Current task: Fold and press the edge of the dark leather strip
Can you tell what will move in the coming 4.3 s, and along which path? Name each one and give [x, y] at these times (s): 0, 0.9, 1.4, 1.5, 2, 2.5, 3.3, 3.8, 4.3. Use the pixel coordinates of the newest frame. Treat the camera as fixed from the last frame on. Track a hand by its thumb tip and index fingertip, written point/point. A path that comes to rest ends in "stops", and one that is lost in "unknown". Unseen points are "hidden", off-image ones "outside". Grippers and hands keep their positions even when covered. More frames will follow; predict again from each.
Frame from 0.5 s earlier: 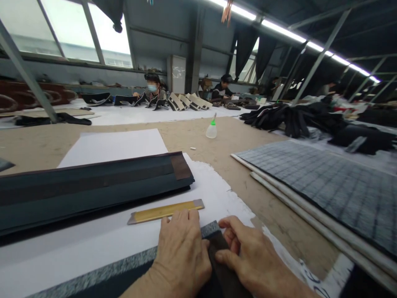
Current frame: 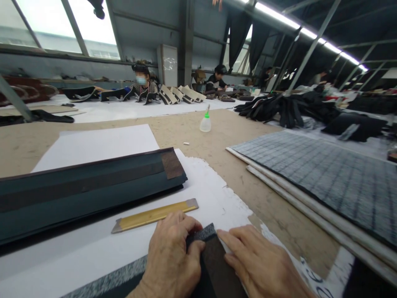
dark leather strip with gray edge: [138, 284] [138, 281] [135, 284] [133, 284] [193, 283] [199, 283] [174, 291] [178, 274] outside
left hand: [191, 239]/[200, 233] [201, 248]/[215, 239] [204, 251]/[213, 245] [205, 250]/[213, 245] [184, 255]/[198, 241] [189, 256]/[194, 259] [161, 271]/[178, 253] [158, 261]/[170, 259] [164, 244]/[169, 251]
right hand: [236, 252]/[216, 235] [235, 246]/[215, 236] [238, 246]/[215, 232] [238, 249]/[214, 231] [242, 252]/[211, 241] [230, 255]/[202, 246] [207, 259]/[182, 241] [241, 228]/[217, 224] [183, 214]/[170, 215]

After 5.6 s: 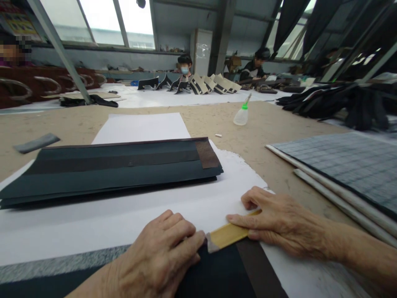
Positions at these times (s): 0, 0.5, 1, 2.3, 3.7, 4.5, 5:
dark leather strip with gray edge: [192, 280] [165, 285] [160, 292] [105, 297] outside outside outside
flat bamboo folding tool: [237, 231] [231, 229] [209, 232] [174, 235] [120, 243] [90, 248] [77, 250]
left hand: [195, 253]/[205, 245] [157, 250]/[182, 248] [167, 262]/[182, 249] [83, 267]/[115, 255] [32, 280]/[71, 267] outside/[32, 278] outside
right hand: [248, 233]/[226, 220] [243, 227]/[222, 218] [223, 232]/[204, 221] [191, 233]/[175, 225] [146, 235]/[129, 228] [121, 237]/[104, 233] [109, 234]/[88, 235]

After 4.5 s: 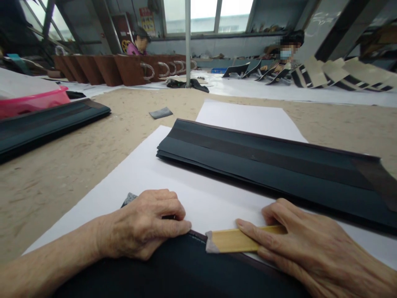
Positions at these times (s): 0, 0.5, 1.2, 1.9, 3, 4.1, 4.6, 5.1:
dark leather strip with gray edge: [189, 273] [169, 265] [153, 259] [142, 251] hidden [130, 229] [126, 227] [125, 227]
flat bamboo folding tool: [243, 240] [231, 234] [208, 222] [194, 216] [167, 205] [155, 198] [148, 195] [148, 195]
left hand: [173, 224]/[193, 232] [150, 213]/[169, 219] [145, 210]/[162, 218] [131, 202]/[146, 207] unknown
right hand: [267, 245]/[237, 225] [251, 233]/[223, 218] [224, 222]/[202, 209] [210, 215]/[191, 203] [183, 204]/[169, 195] [164, 199]/[160, 182] [156, 195]/[149, 187] [158, 193]/[148, 186]

